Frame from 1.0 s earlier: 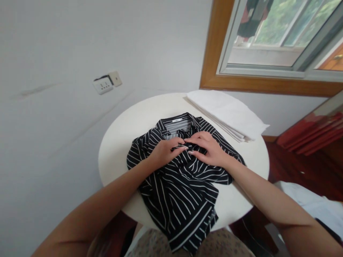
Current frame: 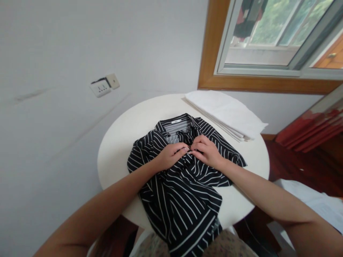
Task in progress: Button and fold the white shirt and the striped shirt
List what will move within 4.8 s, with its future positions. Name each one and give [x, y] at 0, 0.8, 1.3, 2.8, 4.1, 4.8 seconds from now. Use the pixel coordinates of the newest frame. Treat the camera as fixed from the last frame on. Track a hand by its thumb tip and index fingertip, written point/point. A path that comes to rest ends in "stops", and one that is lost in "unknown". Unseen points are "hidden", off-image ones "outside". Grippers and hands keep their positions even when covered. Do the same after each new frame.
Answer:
black and white striped shirt: [181, 176] [183, 171] [178, 146] [186, 132] [181, 179] [183, 172]
left hand: [188, 149]/[190, 154] [166, 134]/[155, 132] [151, 90]/[143, 88] outside [177, 183]/[181, 177] [177, 176]/[179, 172]
right hand: [191, 152]/[189, 152] [197, 131]/[200, 122] [196, 95]/[198, 97] outside [182, 172]/[186, 178] [186, 178]/[182, 174]

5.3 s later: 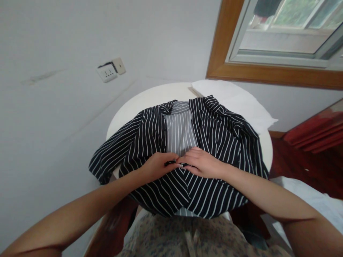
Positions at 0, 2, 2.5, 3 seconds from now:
black and white striped shirt: [183, 157] [177, 152] [125, 121] [128, 106]
right hand: [185, 169]/[177, 165] [157, 38]/[162, 38] [189, 67]/[194, 60] unknown

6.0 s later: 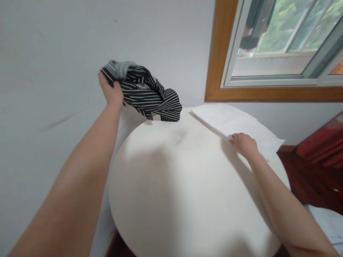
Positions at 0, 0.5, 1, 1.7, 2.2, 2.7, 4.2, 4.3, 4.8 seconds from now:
black and white striped shirt: [144, 91] [156, 124] [155, 126] [157, 122] [152, 127] stops
white shirt: [238, 126] [238, 126] [238, 126] [238, 126] [237, 128] [230, 119] hidden [200, 167] [187, 232]
left hand: [115, 85]/[102, 74] [135, 138]/[139, 135] [141, 133]/[133, 120] [157, 132]/[151, 122] [173, 141]/[172, 131] [172, 146]/[175, 141] [157, 138]/[159, 134] [145, 135]/[148, 132] [183, 146]/[188, 144]
right hand: [231, 140]/[234, 139] [231, 141]/[233, 139] [232, 141]/[233, 139] [251, 135]/[250, 133] [265, 140]/[274, 148] [243, 118]/[239, 119] unknown

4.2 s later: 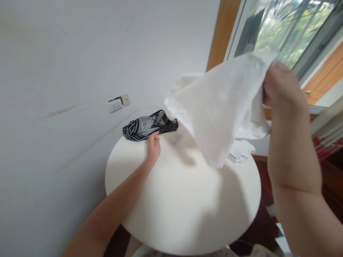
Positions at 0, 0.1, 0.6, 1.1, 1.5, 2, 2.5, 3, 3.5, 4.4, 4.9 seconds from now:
white shirt: hidden [197, 157] [183, 209] [186, 194] [187, 196] [187, 197] [188, 197] [188, 194] [185, 194] [186, 194] [183, 197]
left hand: [157, 137]/[158, 134] [147, 133]/[149, 131] [181, 145]/[185, 143] [184, 146]/[188, 142] [186, 147]/[190, 145] [187, 146]/[189, 146] [188, 145]/[188, 146] [186, 147]/[186, 148] [189, 157]/[189, 159] [189, 156]/[189, 159] [182, 159]/[181, 162]

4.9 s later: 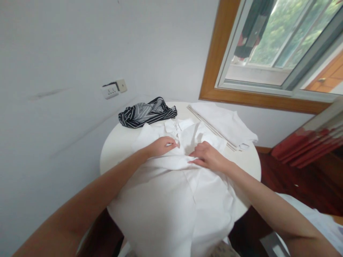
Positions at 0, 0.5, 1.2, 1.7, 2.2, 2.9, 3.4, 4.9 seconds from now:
left hand: [177, 145]/[176, 149] [164, 144]/[162, 143] [110, 124]/[111, 129] [169, 136]/[173, 135] [181, 147]/[182, 147] [182, 151]/[183, 152] [183, 152]/[185, 153] [180, 167]/[175, 168]
right hand: [191, 163]/[189, 158] [217, 157]/[209, 154] [243, 138]/[240, 140] [197, 143]/[189, 140] [186, 150]/[186, 153] [186, 147]/[188, 153] [186, 150]/[189, 155] [199, 139]/[199, 146]

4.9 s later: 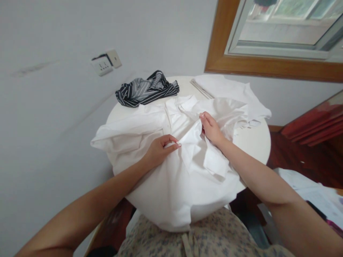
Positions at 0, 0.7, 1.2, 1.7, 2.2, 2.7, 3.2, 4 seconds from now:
white shirt: [177, 161] [178, 161] [179, 162] [180, 160] [181, 163] [184, 166] stops
left hand: [180, 145]/[176, 146] [179, 145]/[177, 144] [178, 150]/[181, 146] [192, 183]/[186, 172] [176, 156]/[181, 151] [184, 162]/[187, 151] [183, 154]/[187, 149] [181, 163]/[185, 161]
right hand: [201, 115]/[201, 123] [205, 113]/[205, 122] [220, 103]/[219, 115] [196, 172]/[187, 164] [194, 140]/[193, 146] [195, 137]/[197, 142] [197, 142]/[199, 146] [200, 167]/[203, 165]

